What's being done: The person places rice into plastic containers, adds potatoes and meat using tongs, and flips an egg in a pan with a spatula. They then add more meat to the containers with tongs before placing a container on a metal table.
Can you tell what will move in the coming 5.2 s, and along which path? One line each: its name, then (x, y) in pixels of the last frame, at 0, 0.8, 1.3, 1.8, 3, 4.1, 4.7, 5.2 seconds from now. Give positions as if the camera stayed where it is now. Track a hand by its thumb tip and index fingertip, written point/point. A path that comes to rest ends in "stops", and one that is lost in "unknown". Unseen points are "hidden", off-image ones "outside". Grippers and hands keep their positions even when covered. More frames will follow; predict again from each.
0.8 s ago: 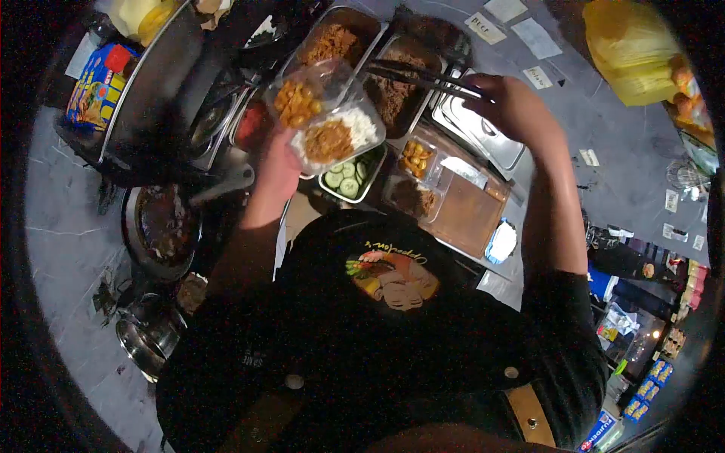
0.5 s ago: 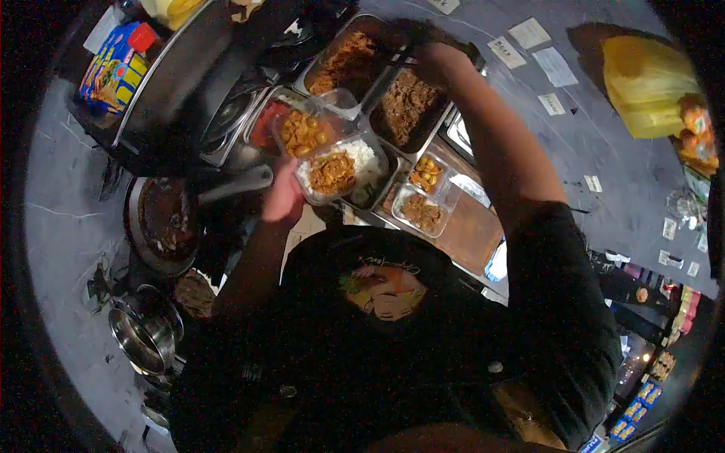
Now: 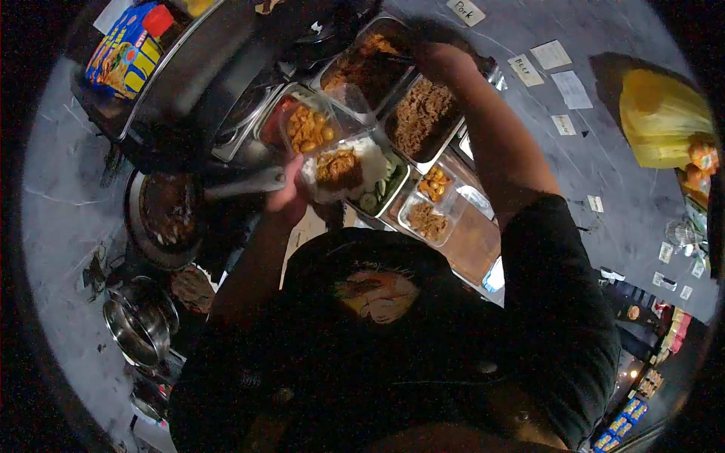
clear plastic compartment container with rice, potatoes and orange meat: (332, 147) (339, 112) (351, 112) (366, 117) (378, 123) (373, 124) (356, 138) (340, 153)
long metal tongs: (406, 55) (465, 63) (466, 131) (458, 143) (459, 160) (446, 164) (459, 106) (399, 57)
left hand: (301, 153)/(311, 144) (304, 122)/(314, 113) (308, 119)/(321, 112) (326, 116)/(342, 113) (335, 119)/(351, 114) (330, 124)/(346, 118) (317, 137)/(326, 127) (304, 158)/(312, 150)
right hand: (421, 58)/(420, 53) (499, 90)/(500, 73) (505, 153)/(502, 136) (506, 165)/(501, 146) (510, 181)/(505, 161) (488, 189)/(481, 168) (495, 130)/(492, 114) (413, 57)/(409, 53)

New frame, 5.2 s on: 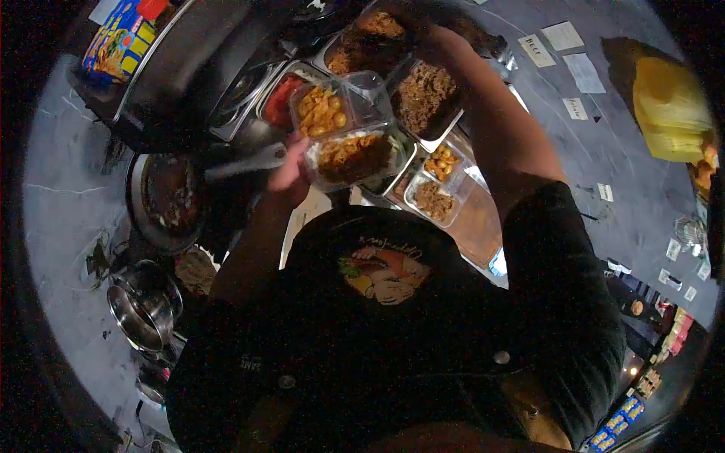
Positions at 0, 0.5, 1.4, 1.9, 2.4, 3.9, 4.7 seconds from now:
clear plastic compartment container with rice, potatoes and orange meat: (343, 130) (340, 114) (330, 119) (327, 111) (348, 97) (344, 138) (360, 154)
long metal tongs: (406, 34) (411, 40) (409, 55) (437, 38) (431, 103) (409, 37) hidden
left hand: (306, 135)/(315, 127) (302, 116)/(308, 112) (290, 125)/(303, 111) (286, 116)/(305, 106) (303, 102)/(319, 95) (295, 134)/(314, 131) (330, 130)/(338, 132)
right hand: (420, 34)/(415, 31) (436, 43)/(434, 40) (419, 54)/(415, 45) (469, 55)/(467, 42) (485, 115)/(476, 95) (430, 56)/(439, 44) (410, 352)/(409, 342)

